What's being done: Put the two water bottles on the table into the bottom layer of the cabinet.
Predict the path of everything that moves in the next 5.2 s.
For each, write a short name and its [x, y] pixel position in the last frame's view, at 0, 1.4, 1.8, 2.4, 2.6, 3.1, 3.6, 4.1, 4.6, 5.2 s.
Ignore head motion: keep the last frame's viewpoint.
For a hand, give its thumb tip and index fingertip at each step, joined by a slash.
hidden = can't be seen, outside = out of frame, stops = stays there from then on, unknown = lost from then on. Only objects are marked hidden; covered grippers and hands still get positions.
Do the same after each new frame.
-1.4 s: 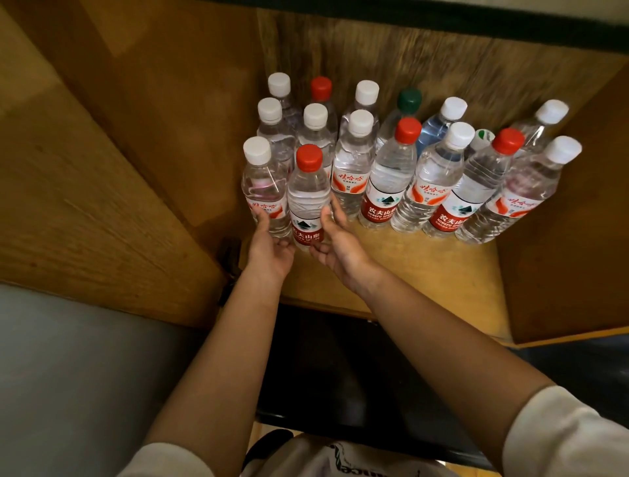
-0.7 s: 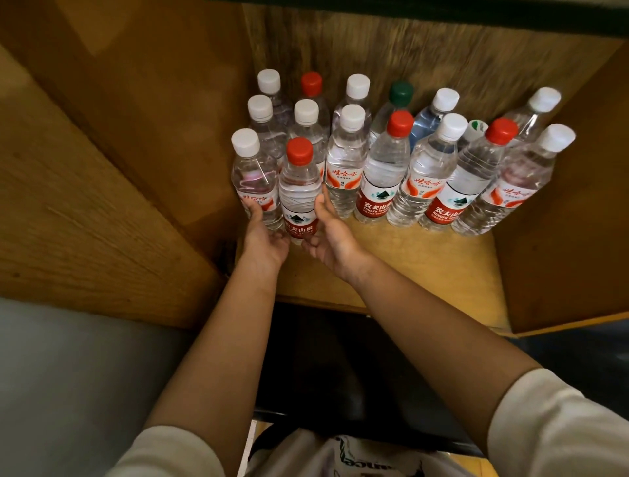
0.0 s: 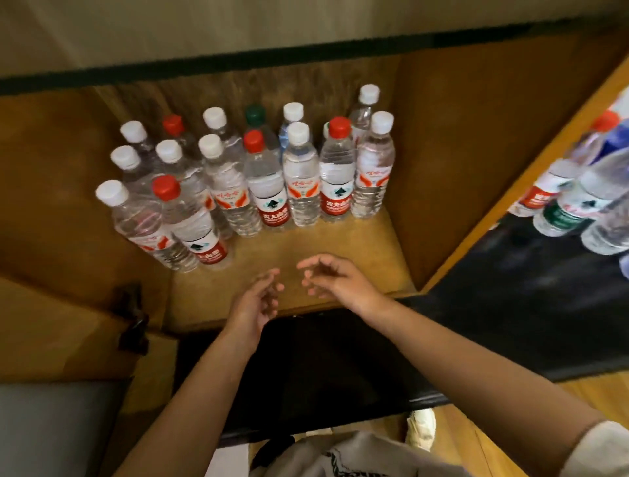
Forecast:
green-capped water bottle: hidden [531, 181] [551, 203] [551, 297] [494, 309] [289, 249] [229, 229] [225, 231] [235, 232] [232, 215]
blue-capped tinted water bottle: hidden outside outside [618, 296] [544, 304] [349, 261] [282, 229] [285, 228] [283, 226] [271, 209]
left hand: [272, 277]/[281, 273] [536, 155]/[510, 142] [554, 180]/[551, 161] [539, 288]/[546, 257] [485, 297]/[489, 267] [292, 234]/[283, 203] [232, 208]/[215, 186] [236, 231]/[204, 214] [234, 252]/[252, 260] [236, 233]/[245, 241]
right hand: [308, 277]/[295, 270] outside outside [586, 302]/[599, 266] [514, 311]/[525, 269] [330, 270]/[341, 230] [260, 235]/[284, 201] [275, 248]/[290, 210] [280, 248]/[293, 217] [268, 229]/[284, 201]

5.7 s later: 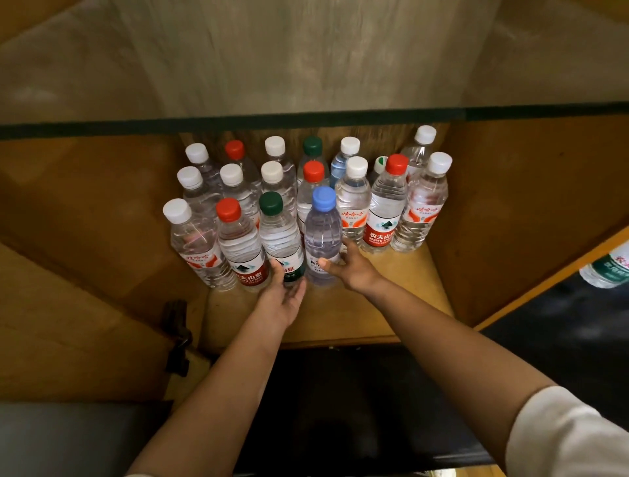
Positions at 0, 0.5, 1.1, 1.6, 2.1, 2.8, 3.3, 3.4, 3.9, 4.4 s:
white-capped water bottle with red-and-white label: [513, 222] [513, 222] [513, 222] [511, 218] [562, 266] [581, 336] [557, 363] [535, 363] [400, 306] [376, 266]
green-capped water bottle: [609, 268] [609, 268] [609, 268] [621, 242] [615, 258] [606, 327] [594, 344] [574, 348] [458, 316] [419, 271]
left hand: [283, 258]/[290, 267] [385, 338]/[391, 336] [553, 314]/[517, 280] [538, 187]/[509, 182] [585, 237]/[564, 219] [588, 371]/[580, 290] [576, 390]/[549, 316] [557, 390]/[527, 314] [407, 329]/[385, 273] [381, 283]/[363, 236]
right hand: [316, 259]/[335, 237] [422, 332]/[412, 320] [627, 314]/[626, 301] outside outside outside [623, 368]/[627, 301] [604, 374]/[604, 303] [459, 340]/[476, 266] [414, 291]/[429, 240]

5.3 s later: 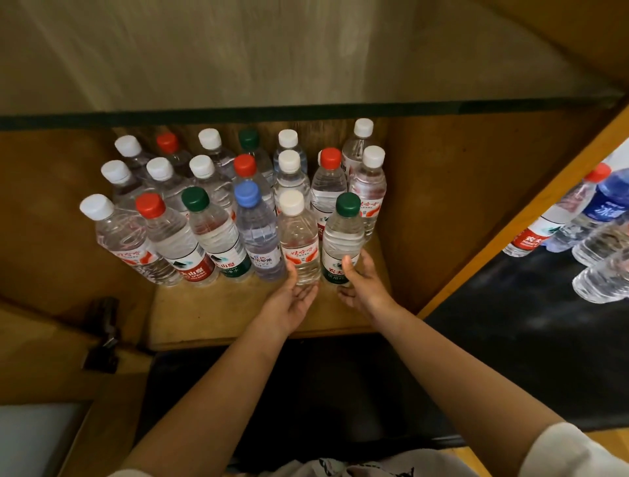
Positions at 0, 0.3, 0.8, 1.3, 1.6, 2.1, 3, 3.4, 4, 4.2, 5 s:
white-capped water bottle with red-and-white label: [299, 239] [296, 229] stops
green-capped water bottle: [342, 240] [336, 230] [335, 223] [340, 220] stops
white-capped water bottle with red-and-white label: [604, 277] [604, 277] [604, 277] [604, 277] [604, 277] [604, 277] [601, 264] [578, 289] [475, 346] [428, 353] [301, 329]
red-capped water bottle: outside outside outside outside outside outside outside outside [590, 366] [526, 373] [377, 249]
left hand: [298, 262]/[310, 269] [293, 251]/[300, 256] [295, 249]/[301, 251] [313, 285]/[317, 284] [354, 331]/[362, 333] [527, 352]/[540, 356] outside outside [554, 352]/[556, 318] [485, 364]/[489, 326] [303, 331]/[308, 299]
right hand: [340, 256]/[351, 242] [335, 246]/[346, 233] [334, 239]/[347, 228] [338, 274]/[343, 257] [398, 333]/[388, 324] [597, 355]/[591, 358] outside outside [614, 367]/[599, 325] [539, 375]/[526, 338] [370, 228]/[383, 207]

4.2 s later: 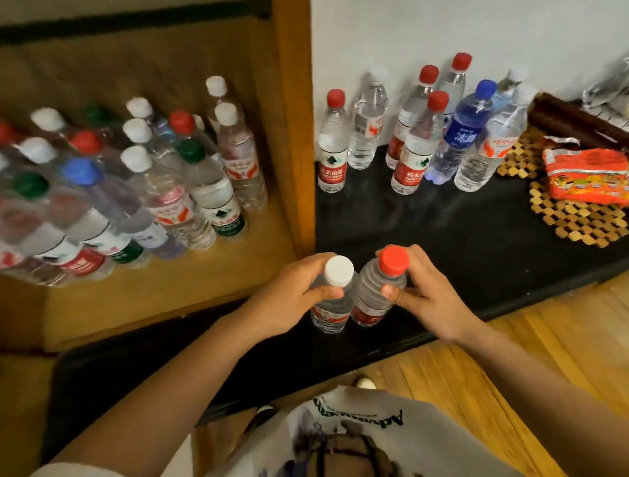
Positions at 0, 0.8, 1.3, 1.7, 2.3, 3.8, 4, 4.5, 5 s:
white-capped water bottle with red-and-white label: [333, 295] [177, 306] [139, 297] [153, 292] [71, 310] outside outside outside outside
red-capped water bottle: [377, 287] [243, 203] [245, 185] stops
left hand: [340, 287]/[346, 254] [153, 292]/[153, 260] [108, 282]/[114, 254] [134, 271]/[130, 244] [21, 258]/[26, 225] outside outside outside outside
right hand: [378, 284]/[375, 257] [222, 184]/[236, 162] [225, 160]/[247, 139] [238, 184]/[251, 149] [91, 271]/[117, 197] outside outside outside outside

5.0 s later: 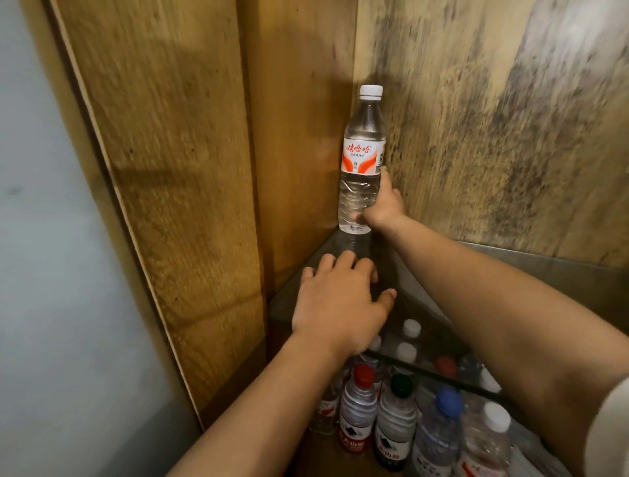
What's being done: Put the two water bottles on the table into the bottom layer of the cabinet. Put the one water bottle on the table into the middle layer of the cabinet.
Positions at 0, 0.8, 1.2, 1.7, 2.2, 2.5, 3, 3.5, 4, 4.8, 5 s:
white-capped water bottle with red-and-white label: [362, 161] [392, 157] stops
left hand: [394, 285]/[376, 275] [522, 383]/[528, 369] outside outside outside outside outside outside outside outside outside
right hand: [352, 210]/[382, 169] [617, 406]/[600, 396] outside outside outside outside outside outside outside outside unknown

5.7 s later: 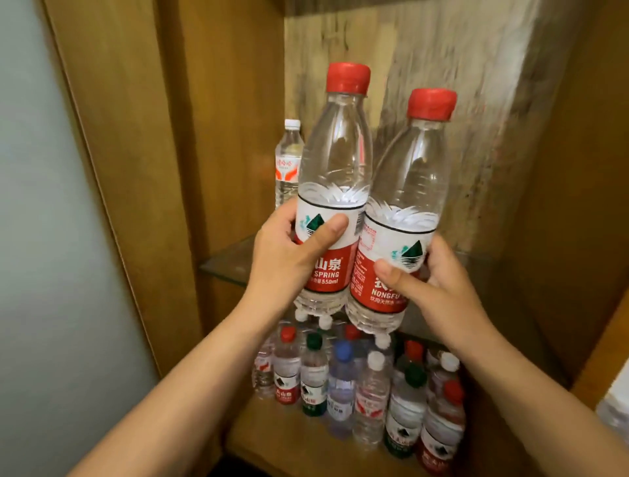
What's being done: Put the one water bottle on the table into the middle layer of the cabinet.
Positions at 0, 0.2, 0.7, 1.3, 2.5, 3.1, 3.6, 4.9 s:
red-capped water bottle: [332, 195] [328, 201] [323, 199] [319, 188] [316, 175] [316, 175] [314, 175] hidden
red-capped water bottle: [401, 214] [383, 213] [372, 203] [359, 190] [346, 179] [346, 178] [342, 178] hidden
left hand: [346, 215]/[340, 196] [339, 214]/[335, 198] [351, 258]/[330, 203] [338, 241]/[316, 203] [327, 215]/[296, 195] [324, 218]/[303, 198] [339, 233]/[343, 228] outside
right hand: [372, 269]/[388, 224] [366, 249]/[376, 216] [346, 255]/[369, 215] [342, 241]/[365, 208] [332, 216]/[358, 187] [332, 215]/[362, 184] [349, 231]/[348, 224] outside

